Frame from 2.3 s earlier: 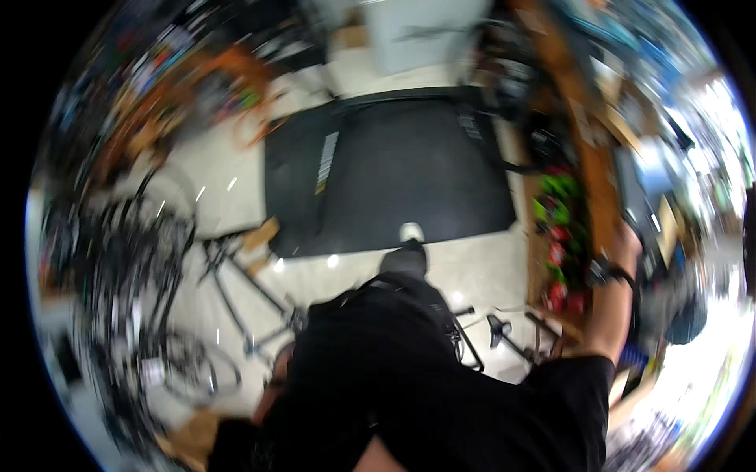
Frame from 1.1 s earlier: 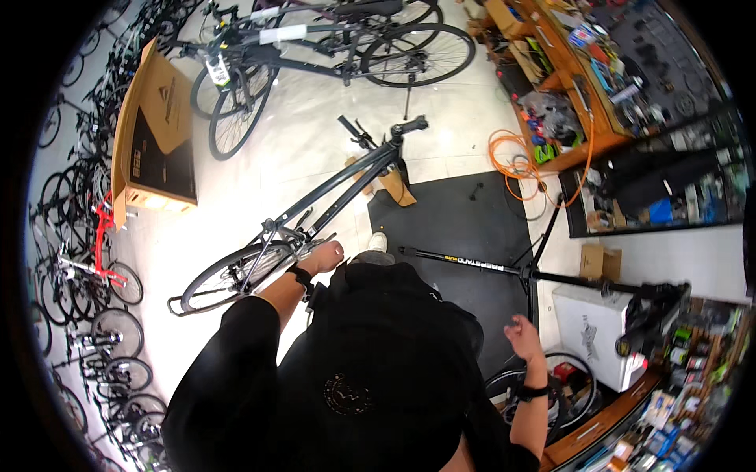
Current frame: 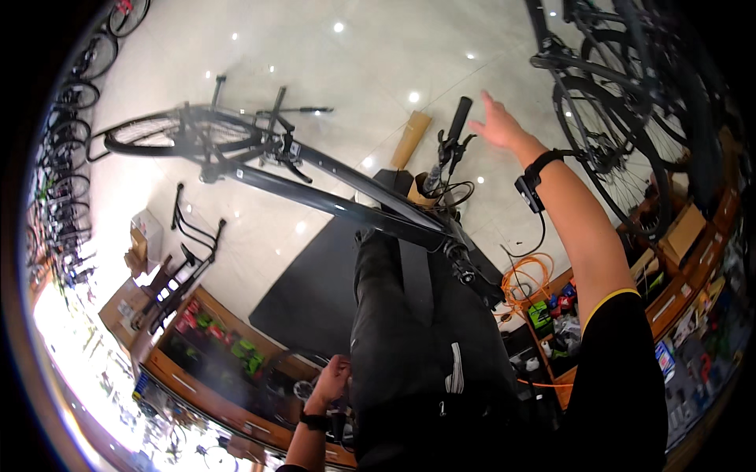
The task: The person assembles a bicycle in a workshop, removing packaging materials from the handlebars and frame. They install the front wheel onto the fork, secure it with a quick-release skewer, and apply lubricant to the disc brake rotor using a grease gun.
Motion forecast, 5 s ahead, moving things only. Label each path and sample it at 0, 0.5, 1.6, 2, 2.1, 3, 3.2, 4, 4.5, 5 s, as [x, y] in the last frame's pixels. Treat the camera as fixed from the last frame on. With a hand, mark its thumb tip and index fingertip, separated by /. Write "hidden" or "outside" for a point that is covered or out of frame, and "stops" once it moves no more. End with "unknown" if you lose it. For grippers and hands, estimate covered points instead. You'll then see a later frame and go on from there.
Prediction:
black handlebar with grips and brake levers: [435, 175] [425, 166] [371, 214] [379, 232] [391, 225] [406, 262] [415, 285] [441, 269] [431, 278] [426, 281]
large brown cardboard wrap: [423, 191] [416, 181] [317, 155] [296, 149] [307, 144] [326, 152] [313, 201] [154, 147] [294, 164] [276, 170]
white foam sleeve: hidden hidden hidden hidden hidden hidden hidden [317, 187] [277, 237] [261, 218]
left hand: [347, 366]/[348, 360] [321, 335]/[322, 330] [294, 184]/[336, 164] [262, 191]/[312, 162] [287, 184]/[326, 157] [222, 111]/[241, 98] [158, 108]/[174, 99] [105, 214]/[102, 198] [243, 237]/[229, 224] [200, 207]/[194, 210]
right hand: [470, 124]/[483, 97] [451, 112]/[461, 107] [508, 390]/[506, 385] [518, 360]/[516, 335] [511, 357]/[513, 329] [405, 297]/[419, 274] [415, 312]/[426, 296] [442, 303]/[455, 287] [429, 309]/[439, 295] [422, 310]/[432, 298]

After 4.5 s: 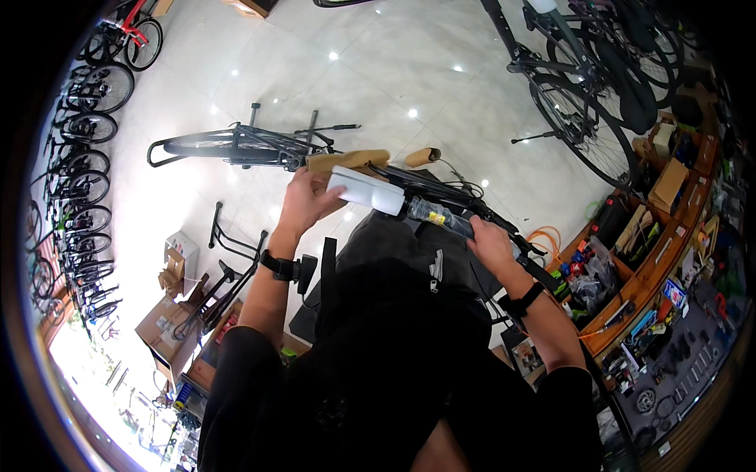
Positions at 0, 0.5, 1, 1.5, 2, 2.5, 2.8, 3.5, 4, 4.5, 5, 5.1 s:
black handlebar with grips and brake levers: [465, 227] [463, 228] [458, 226] [468, 229] [468, 221] [461, 225] [464, 224] [470, 217] [429, 184] [432, 238] [413, 218] [412, 215]
large brown cardboard wrap: [346, 162] [334, 170] [343, 165] [312, 214] [333, 215] [323, 232] [311, 232] [326, 201] [433, 212] [351, 211] [366, 157] [375, 151]
white foam sleeve: [367, 191] [353, 182] [361, 191] [315, 196] [331, 178] [319, 189] [299, 184] [270, 189] [376, 179] [358, 180] [343, 180] [341, 181]
narrow brown cardboard sleeve: [422, 157] [422, 157] [422, 157] [422, 157] [422, 157] [422, 157] [422, 157] [422, 157] [422, 157] [426, 156] [427, 96] [429, 70]
black brake hose with caliper: hidden hidden hidden hidden hidden hidden hidden hidden hidden [444, 165] [469, 102] [474, 96]
left hand: [343, 192]/[328, 187] [304, 175]/[297, 179] [340, 180]/[321, 181] [285, 195]/[277, 199] [300, 184]/[289, 188] [312, 210]/[289, 196] [283, 210]/[272, 194] [305, 200]/[320, 188] [405, 206]/[416, 202] [411, 213]/[418, 210] [380, 195]/[387, 195] [380, 190]/[385, 190]
right hand: [469, 240]/[475, 227] [465, 240]/[471, 228] [463, 241]/[469, 228] [474, 243]/[480, 230] [474, 239]/[482, 226] [469, 242]/[474, 228] [473, 240]/[477, 224] [467, 229]/[480, 219] [450, 254]/[457, 234] [440, 170]/[445, 177] [480, 147]/[483, 161] [483, 167]/[488, 182]

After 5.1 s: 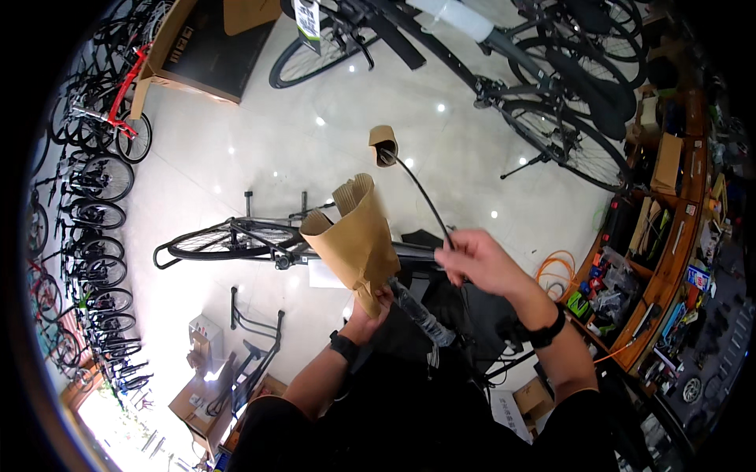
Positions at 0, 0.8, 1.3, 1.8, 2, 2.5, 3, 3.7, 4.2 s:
black handlebar with grips and brake levers: [399, 295] [391, 273] [385, 265] [394, 308] [394, 308] [394, 308] [359, 251] [428, 232] [428, 215]
large brown cardboard wrap: [352, 240] [363, 201] [328, 195] [121, 300] [113, 255] [133, 268] [185, 269] [214, 390] [227, 409]
white foam sleeve: [326, 275] [329, 239] [300, 242] [226, 270] [200, 281] [146, 306] [185, 311] [229, 430] [238, 447]
narrow brown cardboard sleeve: [383, 145] [351, 22] [194, 128] [250, 145] [266, 142] [223, 197] [274, 247] [284, 354] [294, 376]
black brake hose with caliper: [413, 179] [486, 124] [324, 233] [296, 305] [290, 293] [250, 110] outside [514, 125] [425, 242]
left hand: [365, 277]/[370, 275] [372, 245]/[376, 238] [340, 239]/[341, 231] [169, 284]/[166, 254] [159, 255]/[159, 238] [159, 272]/[161, 267] [209, 294]/[210, 289] [259, 396]/[257, 394] [273, 417]/[270, 415]
right hand: [438, 255]/[448, 267] [609, 334]/[492, 338] outside/[416, 424] [371, 451]/[320, 399] [348, 396]/[320, 343] [356, 139]/[354, 145] outside/[523, 7] [489, 150]/[480, 154] [447, 242]/[452, 235]

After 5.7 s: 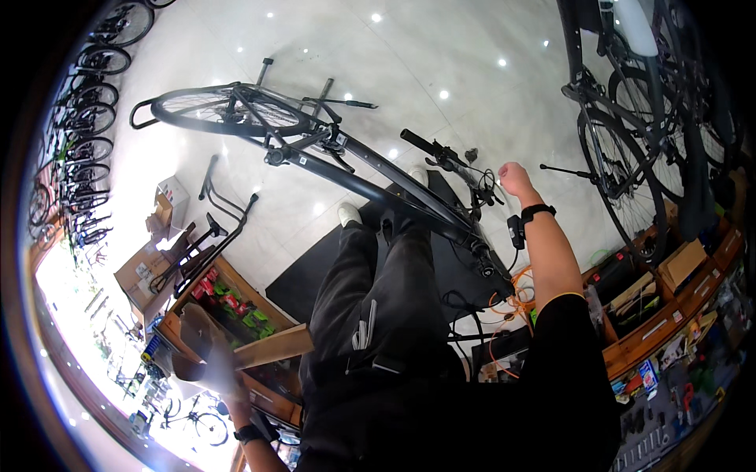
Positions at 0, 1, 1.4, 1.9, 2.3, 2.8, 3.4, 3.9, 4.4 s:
large brown cardboard wrap: [206, 348] [165, 287] [144, 268] [97, 224] [79, 170] hidden hidden hidden hidden
white foam sleeve: [189, 386] [159, 328] [137, 314] [83, 249] [63, 159] hidden hidden hidden hidden
narrow brown cardboard sleeve: [274, 347] [217, 283] [169, 265] [110, 187] [90, 140] hidden hidden hidden hidden
left hand: [233, 376]/[234, 374] [193, 311]/[192, 309] [152, 289]/[153, 286] [103, 220]/[104, 212] [81, 151]/[83, 145] [84, 77]/[86, 75] unknown
right hand: [500, 178]/[501, 177] [393, 239]/[408, 206] [244, 209]/[252, 179] [104, 173]/[109, 158] [91, 144]/[98, 128] [105, 45]/[112, 43] unknown

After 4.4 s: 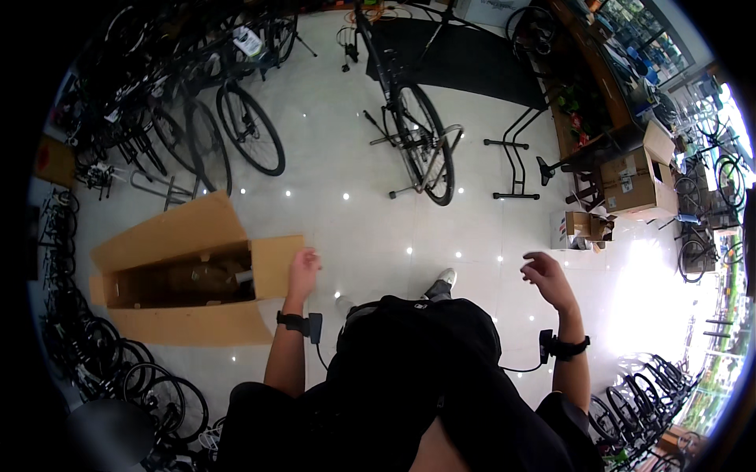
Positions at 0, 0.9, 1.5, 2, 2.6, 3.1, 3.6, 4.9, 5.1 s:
black front wheel with disc rotor: [534, 33] [534, 33] [534, 33] [534, 33] [534, 33] [534, 33] [542, 34] outside outside
left hand: [318, 259]/[315, 252] [445, 229]/[439, 226] [464, 192]/[461, 194] [425, 130]/[424, 134] [420, 33]/[421, 35] [463, 33]/[463, 34] [480, 28]/[474, 30] outside outside
right hand: [525, 271]/[524, 259] [612, 132]/[611, 127] [558, 124]/[558, 125] [524, 65]/[523, 70] [542, 38]/[542, 41] [552, 36]/[557, 38] [551, 34]/[557, 33] outside outside

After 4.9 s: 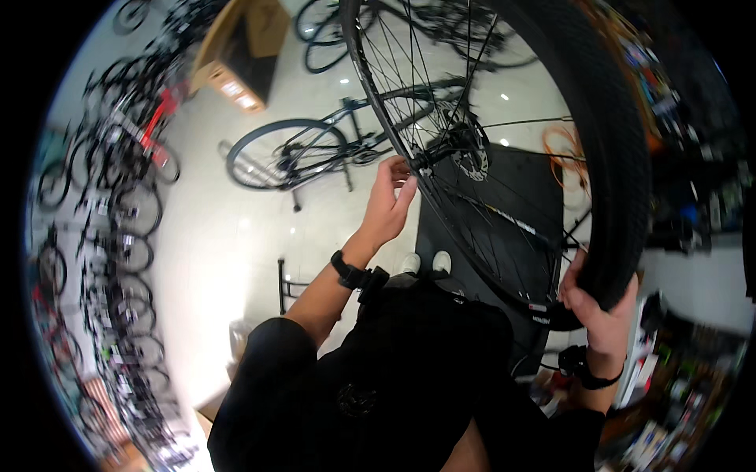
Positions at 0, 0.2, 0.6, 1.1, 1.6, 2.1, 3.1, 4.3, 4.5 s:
black front wheel with disc rotor: [458, 142] [393, 158] [270, 219] [182, 240] [115, 235] [129, 225] [144, 146] [140, 92] [144, 86]
left hand: [411, 181]/[403, 162] [353, 174]/[360, 182] [267, 259]/[284, 262] [190, 267]/[203, 265] [125, 250]/[123, 256] [124, 233]/[115, 231] [112, 152]/[112, 144] [130, 92]/[127, 89] [132, 79]/[130, 77]
right hand: [568, 294]/[574, 263] [558, 287]/[556, 242] [308, 222]/[299, 200] [134, 198]/[136, 195] [99, 223]/[105, 222] [106, 205]/[113, 214] [151, 145]/[156, 145] [146, 90]/[152, 85] [132, 97]/[139, 92]

